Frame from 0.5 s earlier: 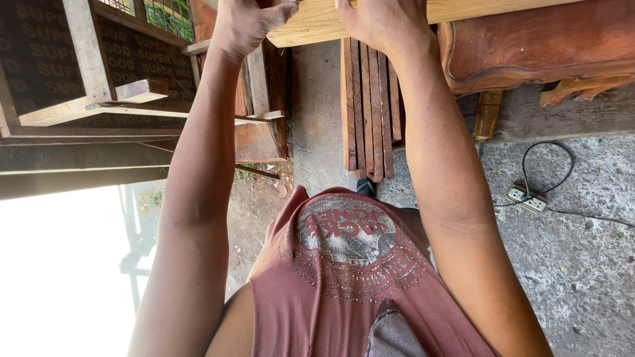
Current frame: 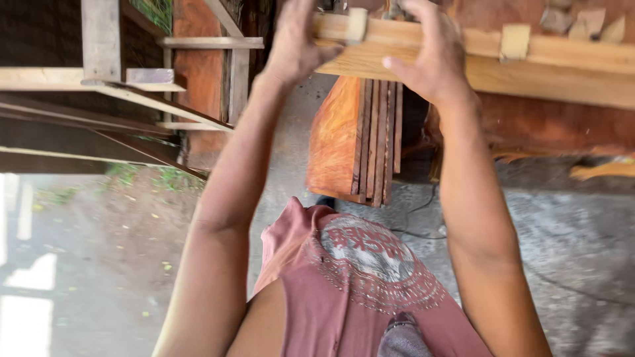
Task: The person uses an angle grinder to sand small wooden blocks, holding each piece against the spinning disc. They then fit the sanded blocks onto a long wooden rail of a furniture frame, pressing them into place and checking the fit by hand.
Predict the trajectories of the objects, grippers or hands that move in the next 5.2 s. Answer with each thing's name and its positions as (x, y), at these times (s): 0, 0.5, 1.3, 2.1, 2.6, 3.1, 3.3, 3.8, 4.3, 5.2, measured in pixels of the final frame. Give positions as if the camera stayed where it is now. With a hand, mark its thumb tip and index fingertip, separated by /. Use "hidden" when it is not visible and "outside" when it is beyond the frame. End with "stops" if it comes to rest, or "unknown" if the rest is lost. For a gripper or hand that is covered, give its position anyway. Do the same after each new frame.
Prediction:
left hand: (338, 47)/outside (370, 50)/(351, 7) (375, 48)/(356, 4) unknown
right hand: (389, 60)/(410, 9) (389, 54)/(387, 19) (383, 56)/(387, 5) (392, 98)/(411, 53) (440, 166)/(469, 136) (485, 181)/(511, 164) (514, 182)/(536, 166) outside outside outside

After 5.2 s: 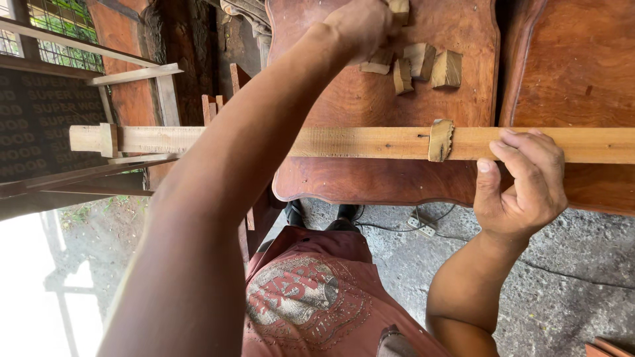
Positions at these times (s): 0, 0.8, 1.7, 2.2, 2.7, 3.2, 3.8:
small pale wooden block: (108, 140) (108, 140) (128, 117) (137, 108) (140, 150) (144, 203) (216, 292)
thin wooden block: hidden (20, 172) (325, 58) (313, 87) (313, 87) (313, 87) hidden
left hand: (394, 42)/(410, 37) (40, 188)/(9, 164) (166, 101)/(157, 100) (145, 105)/(143, 110) (150, 94)/(155, 105) (146, 198)/(148, 189) (234, 283)/(235, 268)
right hand: (482, 155)/(497, 143) (247, 167)/(235, 150) (364, 46)/(366, 4) (339, 24)/outside (249, 64)/(264, 47) (168, 233)/(157, 201) (226, 306)/(212, 305)

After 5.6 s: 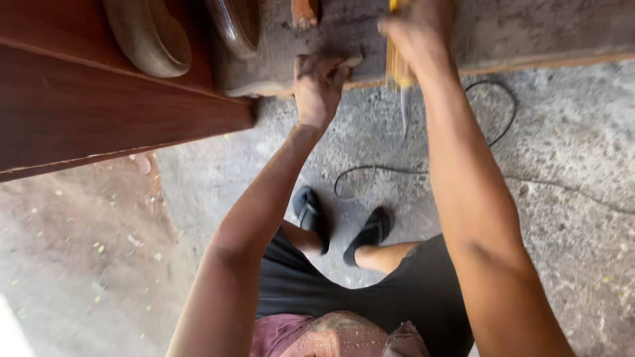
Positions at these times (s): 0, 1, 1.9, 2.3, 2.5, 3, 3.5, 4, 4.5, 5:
small pale wooden block: (350, 62) (371, 51) (371, 51) (377, 43) (388, 45) (387, 50) (389, 51) (391, 49) (389, 50) hidden
yellow angle grinder: hidden (462, 151) (453, 162) (437, 163) (427, 155) (397, 129) stops
left hand: (347, 63)/(342, 52) (403, 203)/(409, 173) (393, 199)/(418, 207) (373, 52)/(365, 28) (382, 46)/(383, 37) (374, 59)/(389, 31) (376, 65)/(390, 34) (377, 60)/(392, 41) stops

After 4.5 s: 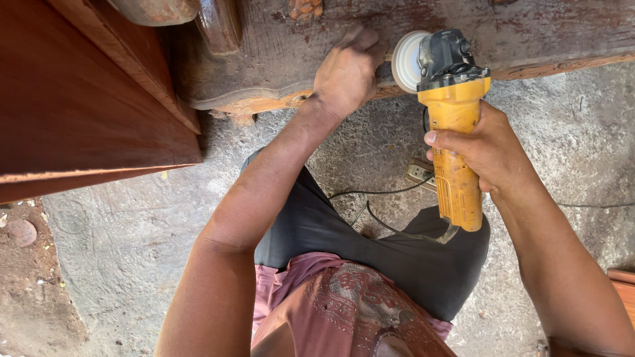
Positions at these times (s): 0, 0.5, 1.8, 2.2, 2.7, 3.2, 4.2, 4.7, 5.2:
small pale wooden block: (386, 57) hidden (389, 43) (399, 55) (402, 60) stops
yellow angle grinder: (453, 120) (454, 124) (492, 152) (483, 151) (475, 121) (488, 110) (496, 110) stops
left hand: (368, 70)/(381, 53) (368, 71)/(382, 51) (372, 50)/(395, 11) (390, 62)/(392, 41) (386, 59)/(385, 55) (387, 63)/(386, 62) stops
right hand: (430, 139)/(436, 115) (432, 143)/(437, 119) (466, 166)/(473, 139) (459, 164)/(464, 136) (454, 133)/(454, 114) (468, 126)/(462, 112) (478, 124)/(472, 115) stops

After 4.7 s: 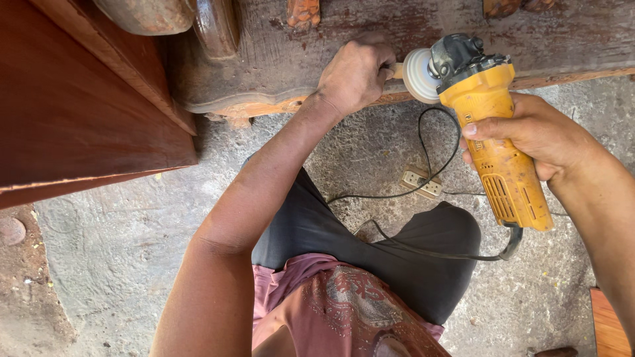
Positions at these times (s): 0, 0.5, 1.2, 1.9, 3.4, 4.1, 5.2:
yellow angle grinder: (487, 118) (489, 122) (488, 115) (488, 115) (463, 165) (471, 139) (487, 125)
right hand: (470, 133)/(465, 129) (474, 136)/(467, 129) (469, 129)/(464, 123) (467, 131)/(462, 120) (436, 174)/(452, 147) (446, 155)/(451, 132) (467, 138)/(462, 132)

